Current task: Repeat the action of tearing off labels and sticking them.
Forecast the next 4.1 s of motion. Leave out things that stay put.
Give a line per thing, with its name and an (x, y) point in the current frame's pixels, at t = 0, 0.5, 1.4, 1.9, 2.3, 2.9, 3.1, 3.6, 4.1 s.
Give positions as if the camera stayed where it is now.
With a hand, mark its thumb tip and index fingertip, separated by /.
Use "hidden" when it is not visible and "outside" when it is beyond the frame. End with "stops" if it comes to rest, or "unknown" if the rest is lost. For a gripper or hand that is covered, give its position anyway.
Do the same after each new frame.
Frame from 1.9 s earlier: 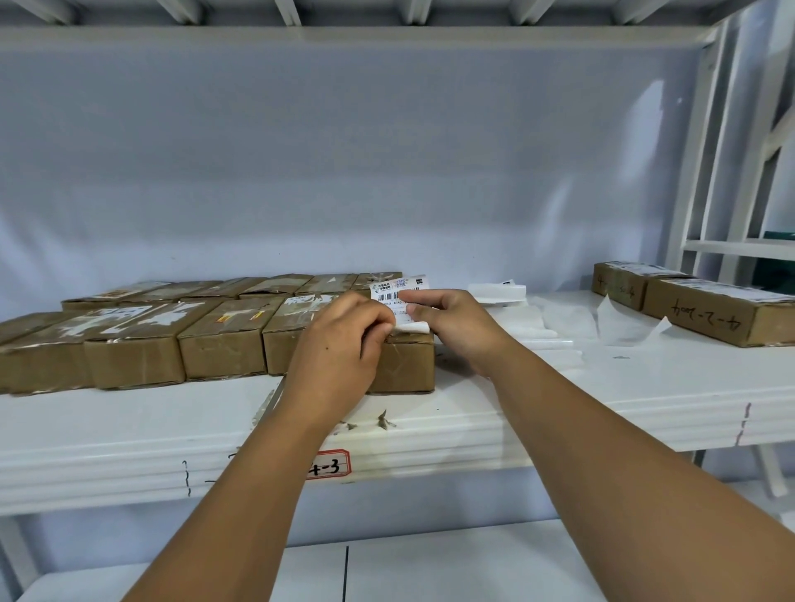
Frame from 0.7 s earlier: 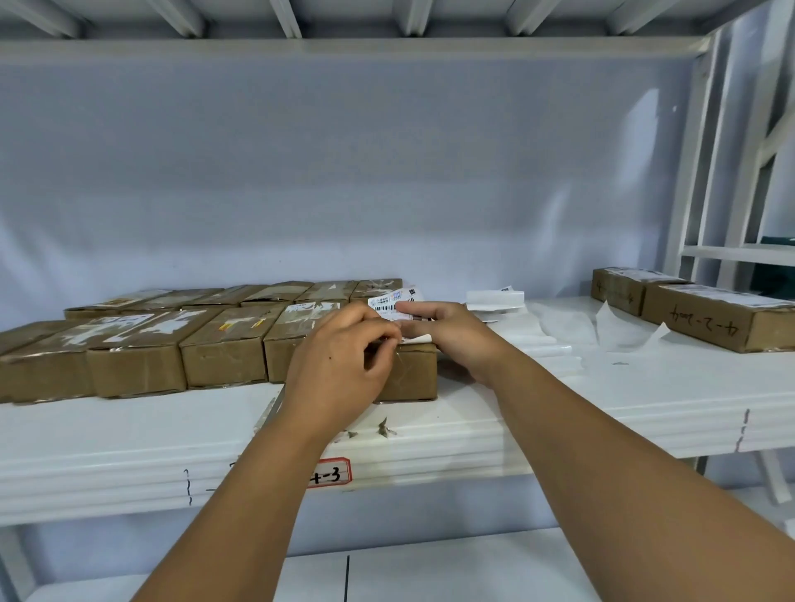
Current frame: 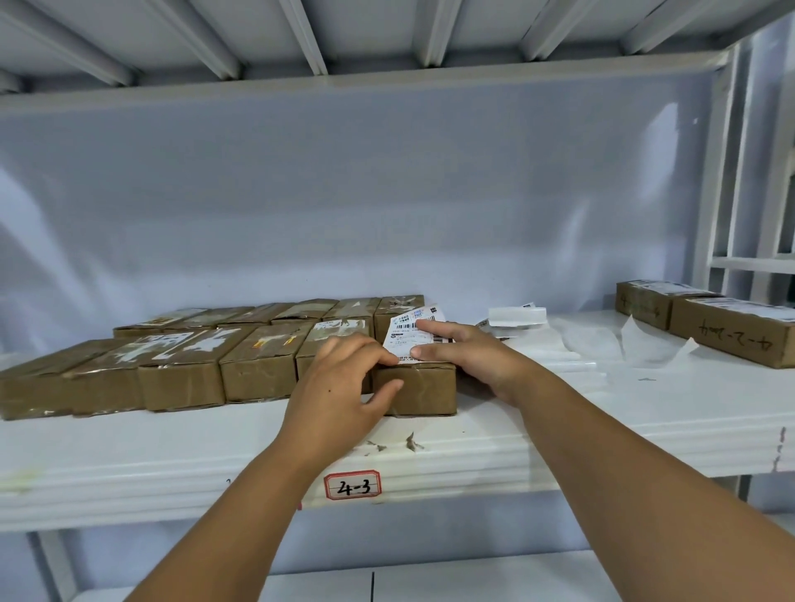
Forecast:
white shipping label: (412, 336) (410, 341) (428, 351) (424, 363) (431, 364) (436, 355) (434, 357) (423, 352) (421, 351)
left hand: (400, 378)/(395, 365) (387, 356)/(390, 368) (422, 342)/(434, 340) (442, 343)/(438, 335) (460, 339)/(465, 344) (433, 336)/(428, 336) (438, 342)/(408, 341) (432, 357)/(415, 339) (426, 356)/(409, 339)
right hand: (406, 353)/(408, 323) (408, 359)/(406, 328) (409, 363)/(417, 310) (413, 357)/(438, 295) (432, 315)/(424, 325) (442, 340)/(427, 329) (443, 346)/(422, 337) (431, 358)/(422, 331) (427, 376)/(417, 340)

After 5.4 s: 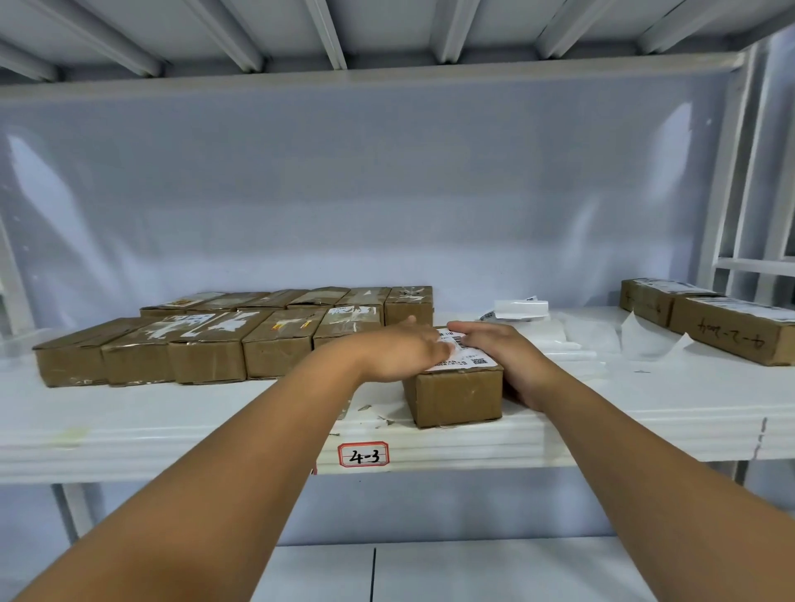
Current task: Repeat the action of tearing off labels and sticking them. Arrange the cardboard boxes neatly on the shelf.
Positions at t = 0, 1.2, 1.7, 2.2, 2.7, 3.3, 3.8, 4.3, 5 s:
white shipping label: (457, 351) (459, 352) (454, 354) (447, 350) (505, 306) outside (782, 296) (757, 278) (648, 277)
small brown cardboard box: (452, 379) (458, 380) (453, 382) (456, 381) (499, 326) outside (786, 313) (756, 299) (652, 294)
translucent label backing paper: (650, 340) (650, 340) (650, 340) (650, 340) (650, 340) (653, 340) (657, 340) (658, 348) (624, 355)
left hand: (454, 345)/(440, 337) (434, 345)/(450, 367) (429, 353)/(454, 346) (451, 352)/(405, 305) (517, 347)/(470, 273) (679, 346)/(676, 320) (704, 369)/(670, 358) (667, 353)/(654, 329) (623, 345)/(598, 354)
right hand: (460, 341)/(443, 327) (460, 338)/(443, 327) (462, 339)/(444, 327) (468, 350)/(455, 355) (536, 314)/(524, 299) outside outside outside (692, 266)/(676, 270)

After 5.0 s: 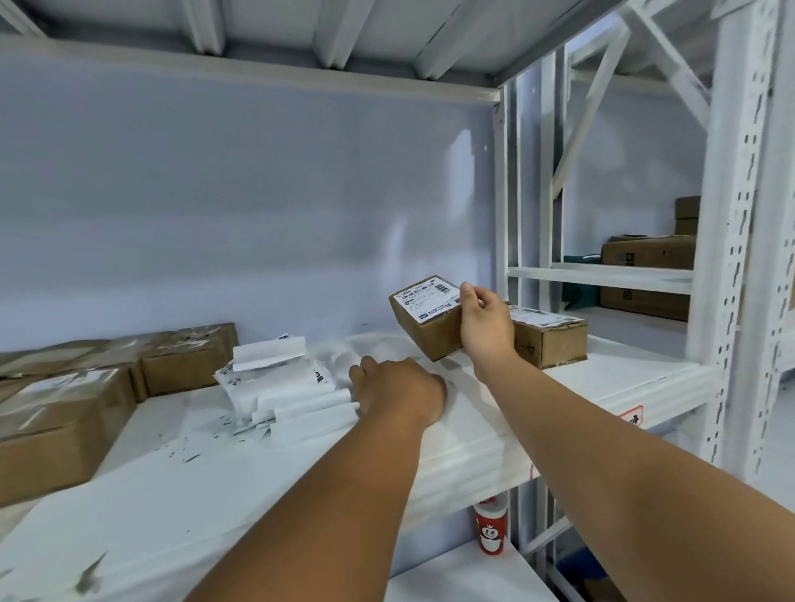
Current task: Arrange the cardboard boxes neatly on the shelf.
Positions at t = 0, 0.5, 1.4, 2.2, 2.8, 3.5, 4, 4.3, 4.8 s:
white shipping label: (429, 298) (420, 318) (427, 304) (431, 303) stops
small brown cardboard box: (432, 317) (420, 335) (423, 318) (427, 317) (436, 317) stops
translucent label backing paper: (429, 379) (373, 365) (373, 354) (371, 353) (375, 354) hidden hidden hidden hidden
left hand: (423, 370)/(405, 381) (427, 368)/(392, 327) (409, 356)/(410, 343) (415, 352)/(415, 337) (423, 361)/(430, 355) (284, 308)/(305, 291) (63, 393)/(73, 389) (55, 387)/(71, 392) (53, 392)/(63, 401)
right hand: (470, 281)/(463, 286) (421, 325)/(421, 307) (434, 337)/(431, 303) (436, 344)/(428, 330) (455, 358)/(457, 352) (320, 304)/(299, 305) (158, 415)/(159, 376) (163, 385)/(165, 335) (152, 362)/(173, 346)

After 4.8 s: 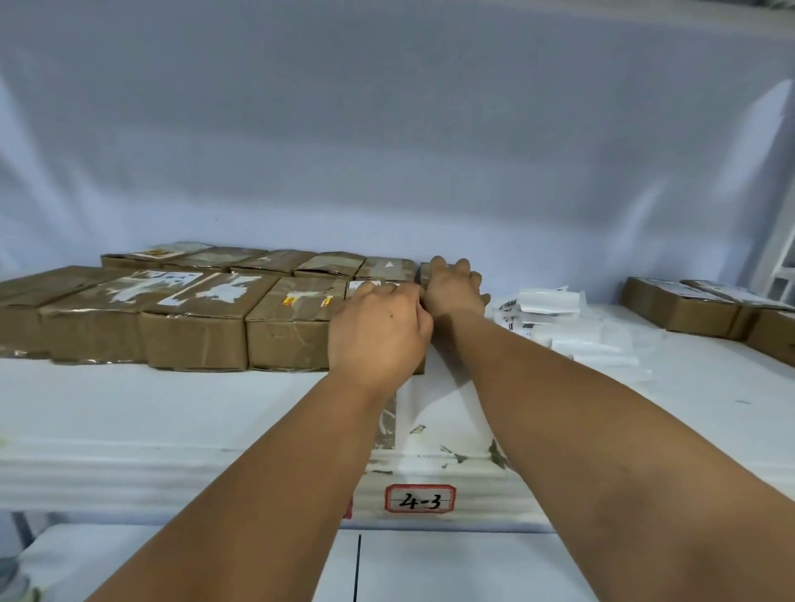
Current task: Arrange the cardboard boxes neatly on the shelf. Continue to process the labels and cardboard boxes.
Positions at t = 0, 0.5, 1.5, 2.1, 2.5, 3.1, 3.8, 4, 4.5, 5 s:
small brown cardboard box with label residue: (445, 285) (446, 259) outside (725, 357) (787, 367) stops
white shipping label: hidden hidden hidden hidden (569, 346) (581, 350) (553, 295) (531, 291) (533, 256) (583, 270)
curled strip of shipping labels: (562, 329) (562, 329) (562, 329) (562, 329) (537, 318) (540, 318) (553, 347) (540, 347) (532, 339) (540, 341)
left hand: (412, 295)/(408, 304) (412, 296)/(410, 297) (633, 390)/(617, 304) (600, 371)/(568, 332) (561, 362)/(572, 369) (572, 371)/(567, 382) (500, 281)/(507, 280) (472, 269)/(482, 265) (481, 203)/(501, 202) (559, 238)/(564, 233)
right hand: (425, 286)/(435, 275) (447, 248)/(450, 248) outside/(790, 293) (676, 357)/(679, 334) (591, 361)/(566, 316) (606, 367)/(586, 321) (575, 351)/(563, 364) (559, 355)/(558, 365) (560, 368)/(562, 367) (573, 341)/(562, 349)

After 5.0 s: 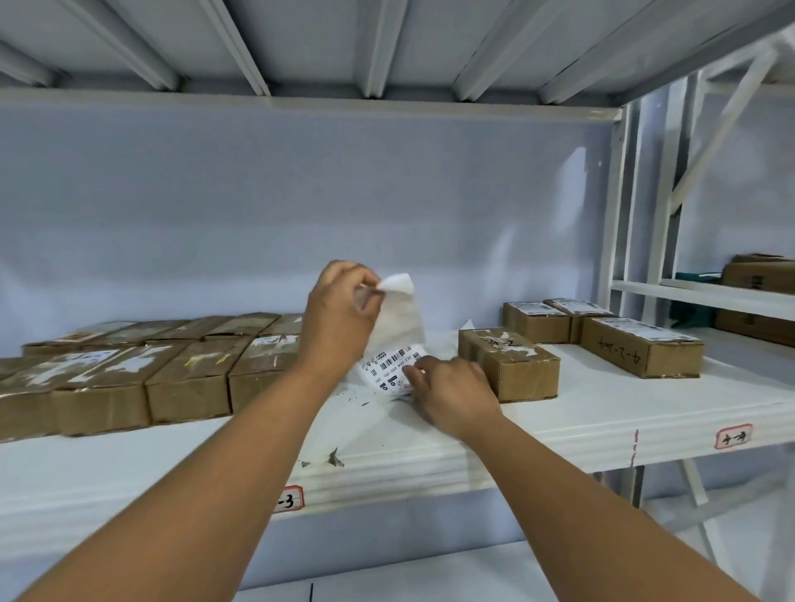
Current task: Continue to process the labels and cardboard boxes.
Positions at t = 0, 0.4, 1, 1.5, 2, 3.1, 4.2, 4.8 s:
white shipping label: (395, 313) (410, 337) (424, 338) (407, 347) (415, 367) (423, 343) (438, 322) (419, 342)
curled strip of shipping labels: (393, 367) (420, 391) (422, 391) (407, 397) hidden (377, 376) stops
left hand: (375, 293)/(377, 289) (387, 366)/(397, 369) (421, 382)/(401, 349) (379, 339)/(380, 292) (397, 357)/(391, 324) (344, 338)/(353, 337) (333, 368)/(341, 374) (379, 325)/(370, 329)
right hand: (408, 365)/(416, 371) (447, 333)/(435, 362) (441, 351)/(434, 361) (437, 354)/(435, 371) (432, 361)/(423, 327) (446, 345)/(428, 351) (467, 344)/(449, 355) (442, 357)/(438, 353)

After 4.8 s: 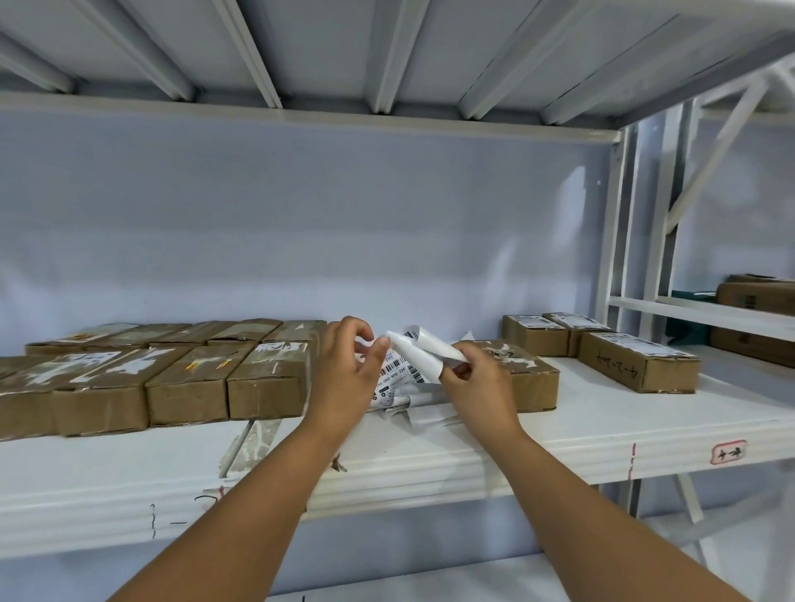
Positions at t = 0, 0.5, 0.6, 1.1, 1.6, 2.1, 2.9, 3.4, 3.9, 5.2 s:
white shipping label: (422, 351) (434, 351) (442, 353) (478, 347) (481, 322) (493, 337) (489, 325) (519, 313) (522, 324) (513, 349)
left hand: (383, 333)/(375, 337) (406, 363)/(401, 329) (406, 371)/(406, 343) (452, 375)/(472, 325) (448, 355)/(421, 336) (421, 331)/(461, 335) (458, 318)/(435, 251) (493, 331)/(512, 314) (511, 343)/(509, 321) (507, 358)/(504, 340)
right hand: (444, 367)/(440, 363) (458, 328)/(461, 363) (461, 335)/(468, 361) (517, 306)/(505, 331) (536, 305)/(531, 334) (533, 342)/(529, 315) (509, 354)/(487, 299) (530, 333)/(520, 285) (542, 338)/(523, 298) (522, 360)/(504, 330)

